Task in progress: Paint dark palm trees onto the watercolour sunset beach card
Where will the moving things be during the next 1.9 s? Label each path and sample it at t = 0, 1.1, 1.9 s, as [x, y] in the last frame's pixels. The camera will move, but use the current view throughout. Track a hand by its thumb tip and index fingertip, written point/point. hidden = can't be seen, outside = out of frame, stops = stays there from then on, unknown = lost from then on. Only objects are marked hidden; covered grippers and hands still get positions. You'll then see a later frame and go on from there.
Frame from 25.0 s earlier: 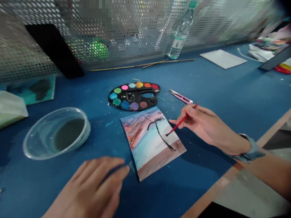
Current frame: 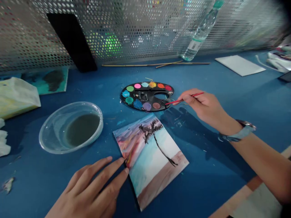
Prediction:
red paintbrush: [184, 99] [179, 129] [176, 127]
right hand: [184, 94]/[179, 102] [175, 129]/[170, 137] [173, 125]/[170, 132]

